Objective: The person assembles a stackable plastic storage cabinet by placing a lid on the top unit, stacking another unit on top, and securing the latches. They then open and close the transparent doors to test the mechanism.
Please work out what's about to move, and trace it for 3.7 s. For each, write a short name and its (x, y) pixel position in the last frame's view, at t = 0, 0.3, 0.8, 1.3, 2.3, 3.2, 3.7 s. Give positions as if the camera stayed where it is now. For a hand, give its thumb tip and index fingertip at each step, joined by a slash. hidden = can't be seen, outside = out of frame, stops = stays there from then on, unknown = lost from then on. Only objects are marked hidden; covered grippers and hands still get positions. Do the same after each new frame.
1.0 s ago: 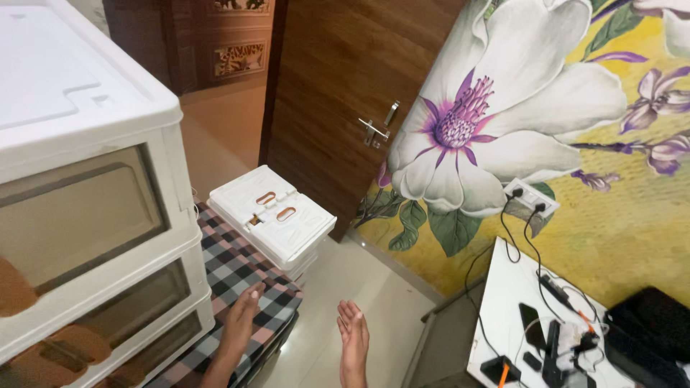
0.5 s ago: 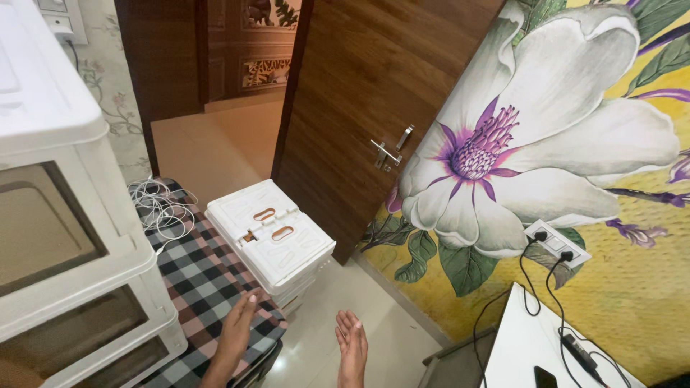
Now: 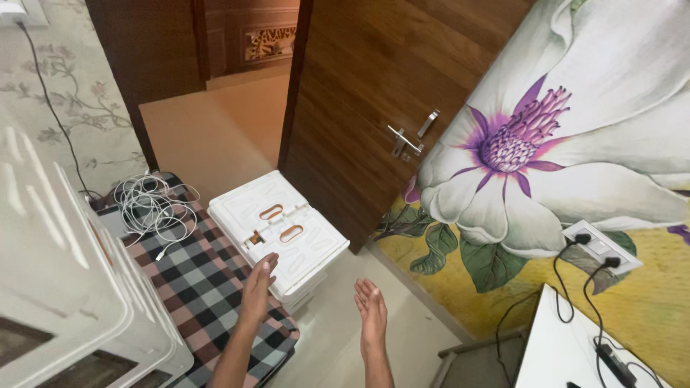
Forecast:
white folded storage box with orange handles: (279, 227) (279, 227) (279, 227) (279, 227) (288, 214) (284, 213) (280, 206)
left hand: (264, 264)/(274, 256) (258, 239)/(268, 235) (261, 232)/(265, 231) (274, 232)/(276, 232) (284, 251)/(275, 258) (284, 247)/(277, 262) (271, 248)/(258, 261)
right hand: (377, 289)/(366, 281) (361, 257)/(352, 253) (357, 232)/(348, 231) (352, 213)/(345, 218) (336, 220)/(337, 220) (337, 221)/(336, 227) (337, 231)/(335, 233)

